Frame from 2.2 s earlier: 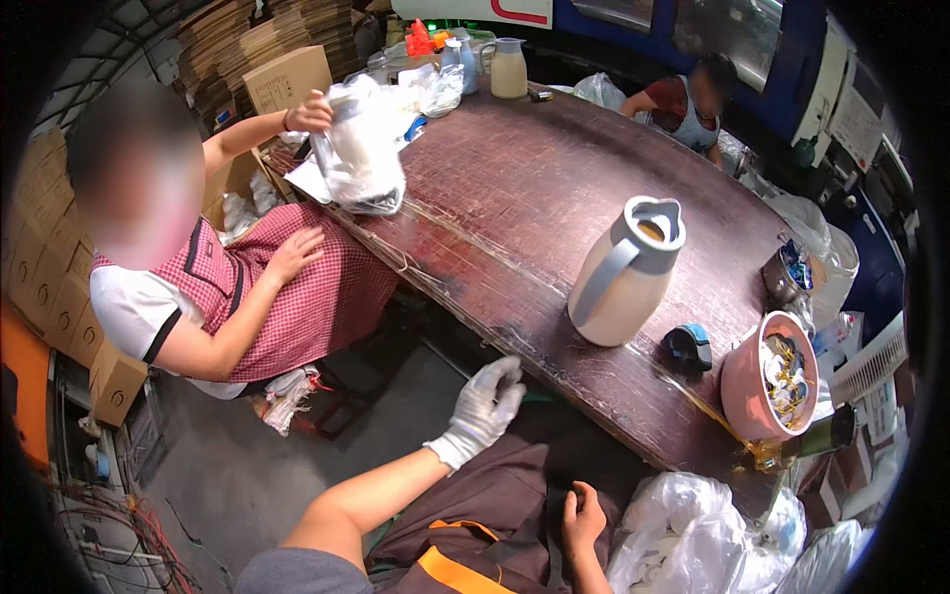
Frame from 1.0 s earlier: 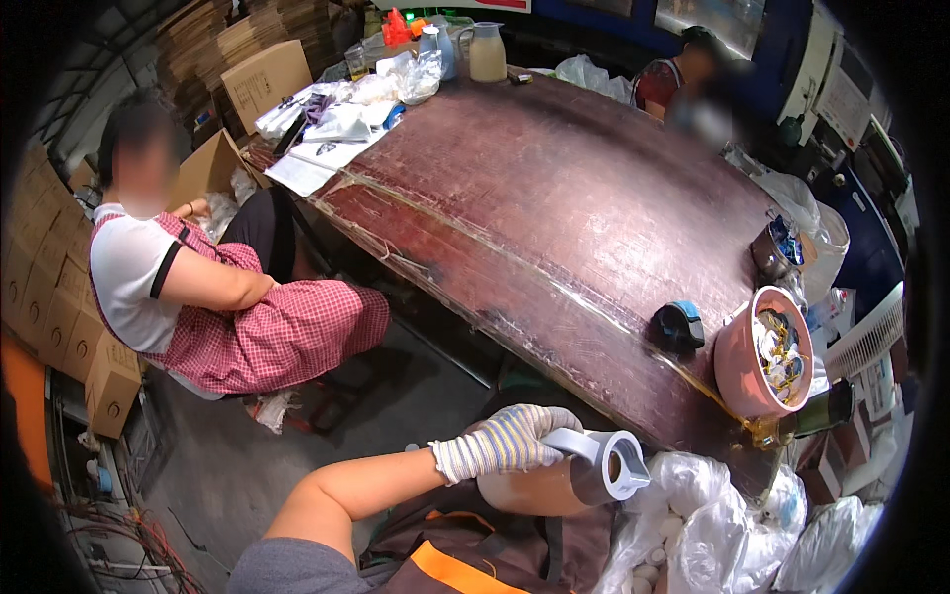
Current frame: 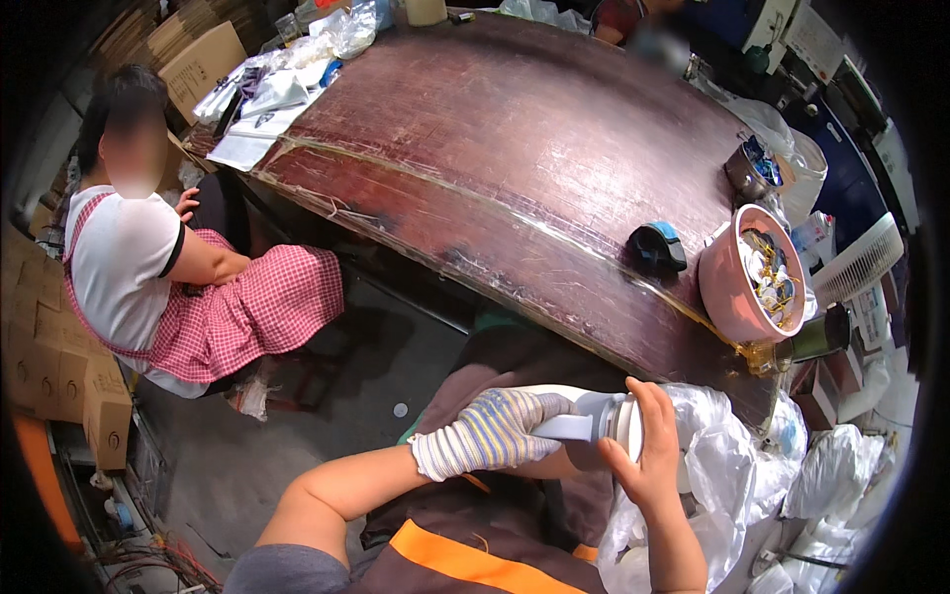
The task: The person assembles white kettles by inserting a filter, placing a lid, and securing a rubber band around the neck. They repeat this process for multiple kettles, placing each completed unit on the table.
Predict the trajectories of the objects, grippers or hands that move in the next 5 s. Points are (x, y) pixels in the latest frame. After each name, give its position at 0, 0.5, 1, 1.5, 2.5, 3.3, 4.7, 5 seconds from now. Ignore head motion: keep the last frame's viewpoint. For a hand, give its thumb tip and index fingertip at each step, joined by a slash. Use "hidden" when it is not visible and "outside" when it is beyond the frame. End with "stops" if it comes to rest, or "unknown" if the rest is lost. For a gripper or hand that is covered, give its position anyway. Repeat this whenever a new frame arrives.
white kettle with grey handle: (564, 435) (516, 468) (534, 444) (552, 429) (567, 399) stops
white round kettle lid: (631, 428) (525, 512) (606, 443) (627, 404) (620, 318) (609, 325) (605, 320) (606, 318)
round blue tag with yellow elastic loop: hidden hidden hidden hidden hidden (776, 257) (555, 379) (544, 343)
left hand: (552, 445)/(573, 409) (609, 417)/(616, 401) (563, 405)/(576, 379) (581, 473)/(578, 473) (606, 397)/(603, 405) (610, 398)/(603, 401) (555, 393)/(556, 380) (541, 360)/(543, 347)
right hand: (599, 445)/(632, 386) (522, 534)/(501, 505) (581, 481)/(593, 420) (596, 412)/(610, 364) (742, 276)/(759, 257) (776, 261)/(780, 273) (578, 405)/(577, 402) (642, 385)/(625, 371)

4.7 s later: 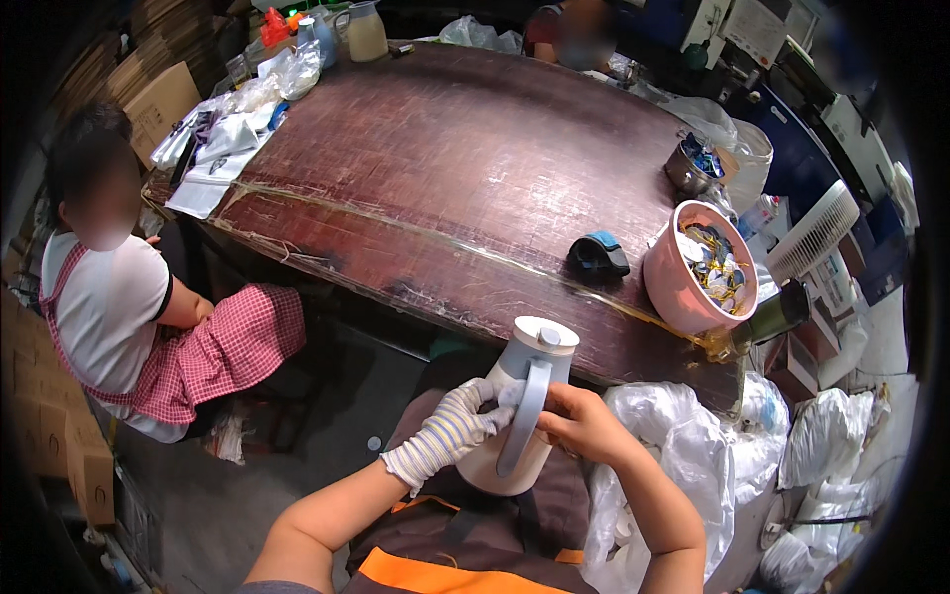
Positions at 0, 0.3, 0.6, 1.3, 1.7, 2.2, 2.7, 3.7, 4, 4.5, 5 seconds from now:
white kettle with grey handle: (517, 411) (517, 410) (521, 409) (488, 428) (480, 433) (332, 231) (313, 119) stops
white round kettle lid: (546, 333) (542, 330) (545, 329) (520, 351) (511, 362) (294, 165) (296, 64) stops
round blue tag with yellow elastic loop: (509, 394) (492, 361) (536, 401) (528, 428) (530, 450) (309, 200) hidden hidden hidden hidden hidden
left hand: (510, 407)/(511, 394) (490, 377)/(491, 365) (517, 416)/(532, 389) (471, 397)/(462, 365) (469, 400)/(458, 371) (290, 214)/(269, 209) (325, 192)/(297, 176) (454, 285)/(456, 271) stops
right hand: (533, 415)/(534, 413) (592, 389)/(573, 378) (540, 421)/(532, 385) (529, 442)/(538, 433) (535, 461)/(540, 450) (545, 444)/(545, 432) (540, 448)/(540, 430) (545, 446)/(541, 436) (511, 456)/(507, 446) (504, 454)/(503, 445) (503, 453)/(502, 445)

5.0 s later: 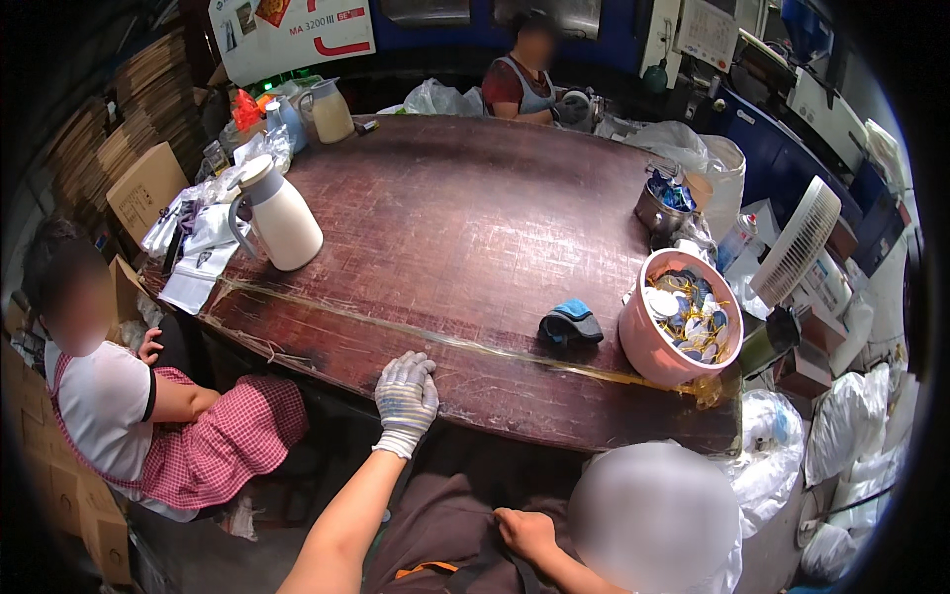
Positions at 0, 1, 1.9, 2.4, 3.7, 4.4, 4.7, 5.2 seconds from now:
white kettle with grey handle: (576, 110) (576, 110) (576, 110) (576, 110) (490, 559) (566, 508) (547, 515) (496, 520)
white round kettle lid: hidden hidden hidden hidden hidden hidden (640, 540) (579, 508)
left hand: (430, 378)/(431, 366) (430, 376)/(432, 366) (433, 376)/(433, 365) (401, 354)/(390, 336) (493, 490)/(503, 478) (501, 514)/(506, 496) (507, 529)/(517, 507) (518, 547)/(519, 525)
right hand: (500, 521)/(498, 514) (501, 519)/(498, 509) (504, 519)/(499, 511) (504, 397)/(500, 376) (521, 581)/(524, 556) (611, 565)/(639, 536) (633, 554)/(651, 516) (556, 518)/(579, 471)

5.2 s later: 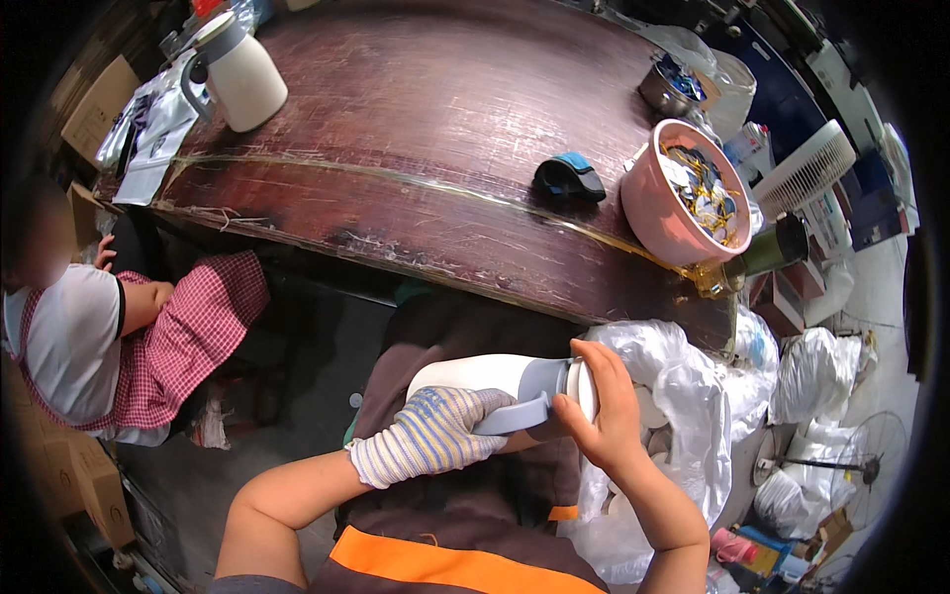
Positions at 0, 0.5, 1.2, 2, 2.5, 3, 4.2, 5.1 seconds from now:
white kettle with grey handle: (497, 401) (468, 436) (465, 427) (493, 350) (517, 344) (494, 367) (497, 383) (480, 394)
white round kettle lid: (583, 391) (423, 473) (458, 459) (508, 244) (550, 249) (530, 274) (525, 289) (510, 296)
round blue tag with yellow elastic loop: hidden hidden hidden hidden (714, 162) (483, 347) (477, 341) (515, 341)
left hand: (513, 438)/(512, 409) (544, 367)/(552, 348) (505, 352)/(513, 333) (514, 357)/(524, 364) (503, 338)/(527, 364) (487, 356)/(495, 348) (486, 331)/(492, 329) (502, 357)/(513, 340)
right hand: (557, 401)/(583, 343) (499, 502)/(470, 476) (517, 511)/(506, 426) (687, 172)/(689, 164) (729, 169)/(721, 162) (527, 344)/(525, 337) (597, 330)/(592, 331) (526, 360)/(523, 303)

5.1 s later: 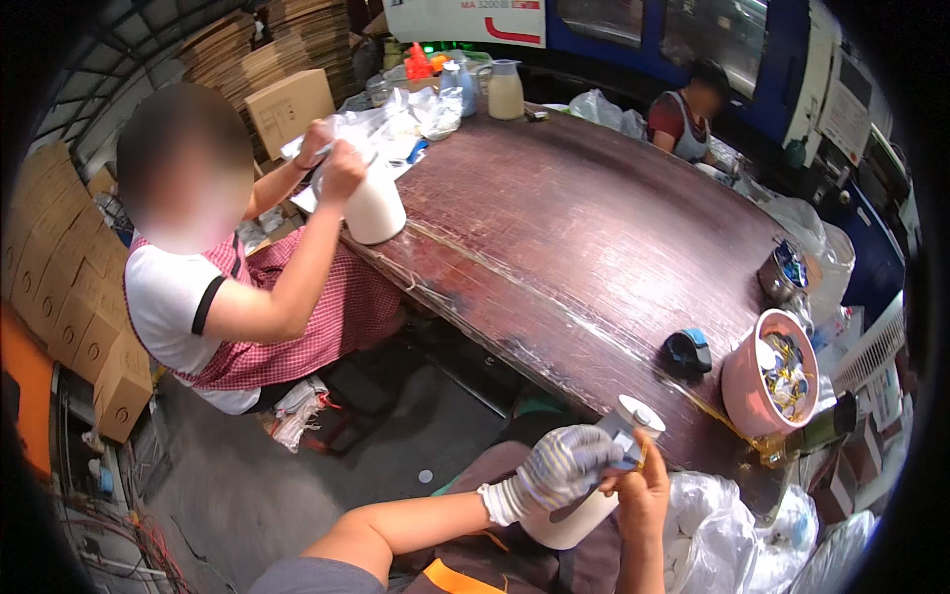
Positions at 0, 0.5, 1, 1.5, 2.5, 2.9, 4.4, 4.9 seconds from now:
white kettle with grey handle: (586, 483) (591, 479) (557, 469) (475, 265) (368, 193) stops
white round kettle lid: (640, 414) (655, 410) (620, 397) (466, 195) (349, 142) stops
round blue tag with yellow elastic loop: (623, 453) (675, 453) (577, 409) (471, 242) (445, 138) (445, 138) hidden hidden
left hand: (606, 466)/(620, 454) (599, 462)/(596, 458) (545, 431)/(547, 424) (457, 263)/(453, 249) (536, 305)/(533, 297) (533, 303)/(533, 295) (542, 306)/(540, 300) (541, 308)/(539, 303)
right hand: (620, 473)/(632, 434) (658, 464)/(665, 462) (594, 497)/(598, 489) (569, 520)/(571, 505) (581, 506)/(573, 506) stops

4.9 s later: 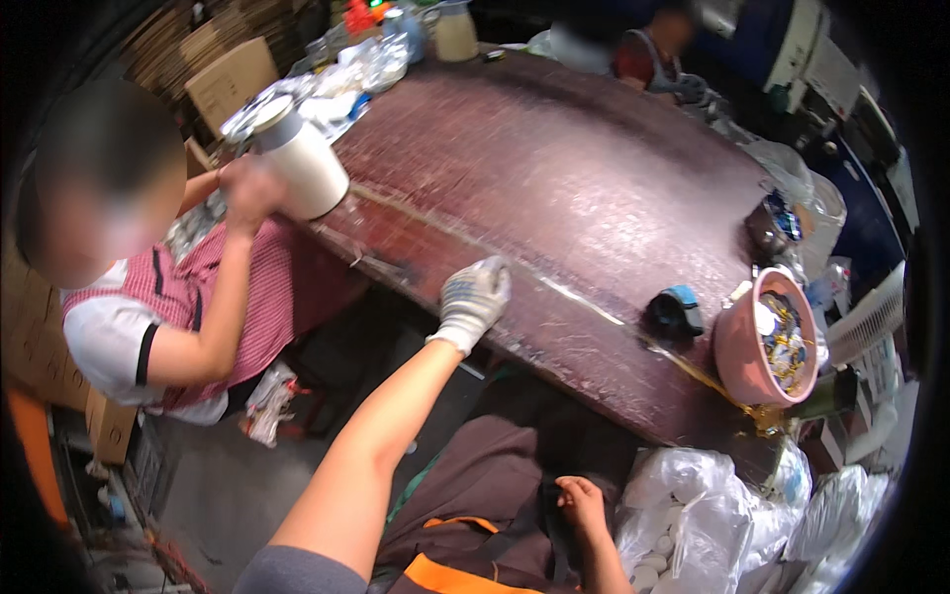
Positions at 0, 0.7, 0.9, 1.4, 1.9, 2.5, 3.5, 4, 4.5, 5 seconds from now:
white kettle with grey handle: hidden (715, 101) (715, 101) (715, 101) (715, 101) (715, 101) (665, 228) (613, 243) (559, 483) (562, 481)
left hand: (504, 270)/(501, 264) (501, 274)/(499, 268) (503, 274)/(501, 269) (510, 277)/(507, 272) (513, 279)/(510, 272) (515, 280)/(512, 273) (521, 280)/(515, 276) (517, 280)/(509, 274) (581, 375)/(592, 375) (565, 478)/(576, 456)
right hand: (566, 479)/(558, 478) (558, 481)/(549, 482) (558, 482)/(550, 482) (568, 479)/(562, 493) (570, 478)/(562, 487) (568, 480)/(568, 497) (668, 191)/(689, 153) (659, 272)/(678, 260) (657, 473)/(649, 437) (631, 556)/(635, 550)

